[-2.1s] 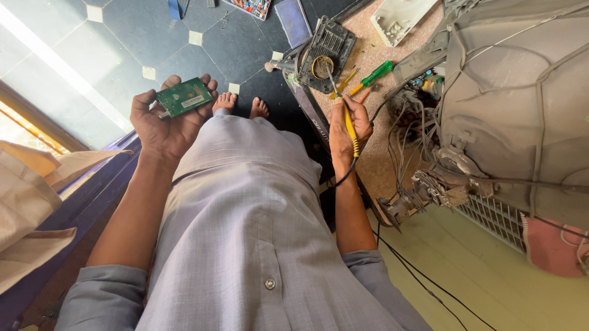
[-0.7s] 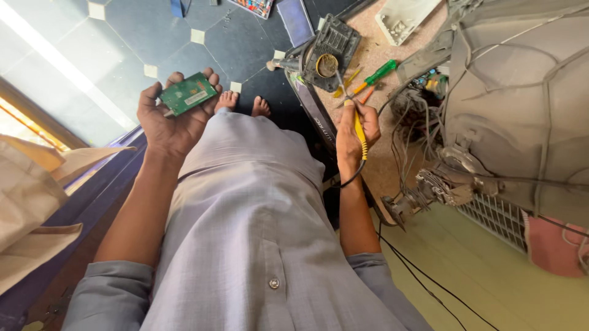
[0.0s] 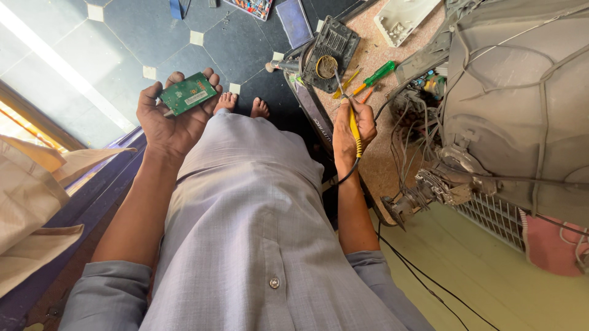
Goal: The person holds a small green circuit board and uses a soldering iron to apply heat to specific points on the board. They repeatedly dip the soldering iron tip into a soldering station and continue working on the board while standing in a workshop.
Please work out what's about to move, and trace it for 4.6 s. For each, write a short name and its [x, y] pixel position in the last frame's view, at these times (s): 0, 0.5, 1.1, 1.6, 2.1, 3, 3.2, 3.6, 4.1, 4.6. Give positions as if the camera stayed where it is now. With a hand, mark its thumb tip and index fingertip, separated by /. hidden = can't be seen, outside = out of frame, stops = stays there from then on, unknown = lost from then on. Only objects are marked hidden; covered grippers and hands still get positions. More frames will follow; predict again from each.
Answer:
small green circuit board: [188, 94] [188, 96] [190, 96] [194, 92] [251, 73] [265, 78] stops
yellow-handled soldering iron: [352, 112] [348, 110] [348, 109] [360, 114] [347, 126] [333, 137] stops
left hand: [157, 82]/[180, 80] [158, 83]/[180, 81] [159, 84]/[182, 81] [164, 80]/[187, 79] [216, 48]/[251, 51] [235, 49]/[271, 55] stops
right hand: [346, 102]/[348, 103] [343, 99]/[346, 100] [344, 99]/[346, 101] [359, 103]/[358, 108] [360, 122]/[352, 133] [347, 131]/[341, 135] [347, 134]/[344, 140] stops

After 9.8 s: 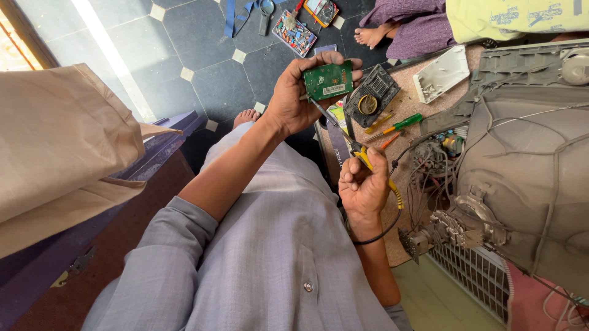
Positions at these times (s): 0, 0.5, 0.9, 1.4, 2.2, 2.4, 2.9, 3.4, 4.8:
right hand: [375, 151]/[370, 153] [374, 149]/[370, 152] [375, 150]/[372, 153] [379, 152]/[376, 153] [375, 150]/[371, 152] [374, 151]/[371, 154] [374, 153]/[372, 154] [377, 153]/[374, 155] [381, 157]/[379, 163]

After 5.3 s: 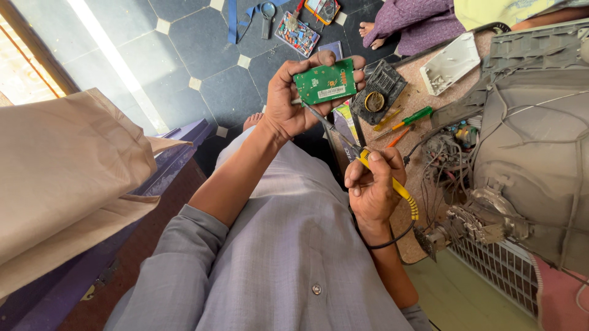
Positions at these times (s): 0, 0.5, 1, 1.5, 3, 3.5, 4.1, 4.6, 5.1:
small green circuit board: [325, 82] [331, 78] [283, 92] [299, 97] [283, 98] [287, 94] [286, 87] [277, 87] [279, 85]
yellow-handled soldering iron: [365, 157] [367, 157] [392, 153] [388, 145] [380, 133] [384, 134] [387, 149] [377, 141] [377, 137]
left hand: [305, 57]/[330, 61] [310, 57]/[335, 60] [267, 74]/[286, 77] [287, 80]/[298, 89] [269, 81]/[286, 81] [274, 74]/[292, 76] [271, 66]/[292, 69] [263, 70]/[283, 69] [267, 70]/[285, 67]
right hand: [377, 153]/[374, 161] [379, 154]/[375, 158] [393, 153]/[395, 144] [387, 142]/[390, 133] [379, 122]/[379, 122] [385, 124]/[383, 125] [389, 143]/[388, 140] [378, 132]/[380, 129] [377, 129]/[379, 128]

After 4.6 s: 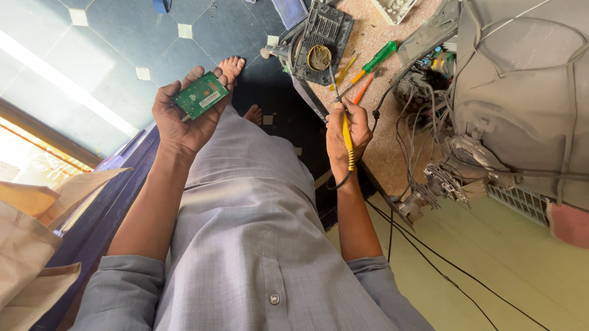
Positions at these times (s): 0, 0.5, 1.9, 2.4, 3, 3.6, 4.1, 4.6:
small green circuit board: [202, 95] [202, 92] [246, 74] [245, 69] [244, 64] stops
yellow-handled soldering iron: [342, 114] [341, 109] [319, 140] stops
left hand: [175, 82]/[200, 70] [179, 80]/[201, 67] [214, 47]/[255, 43] [214, 42]/[253, 38] [215, 36]/[247, 30] [214, 37]/[245, 32] [211, 36]/[244, 31] [209, 35]/[245, 31]
right hand: [340, 104]/[342, 99] [338, 101]/[341, 98] [329, 132]/[317, 131] [332, 125]/[328, 133] stops

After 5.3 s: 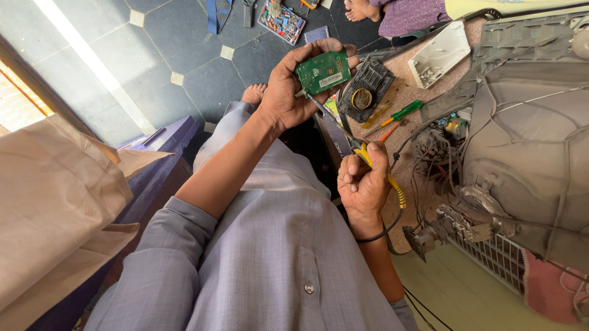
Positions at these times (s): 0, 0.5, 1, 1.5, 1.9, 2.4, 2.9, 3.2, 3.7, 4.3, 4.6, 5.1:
yellow-handled soldering iron: [362, 151] [362, 152] [362, 151] [361, 150] [359, 149] [374, 152] [363, 154] stops
right hand: [375, 145]/[369, 148] [375, 145]/[370, 149] [375, 145]/[369, 147] [373, 143]/[368, 149] [372, 144]/[367, 149] [388, 147]/[379, 147] [376, 147]/[364, 146] stops

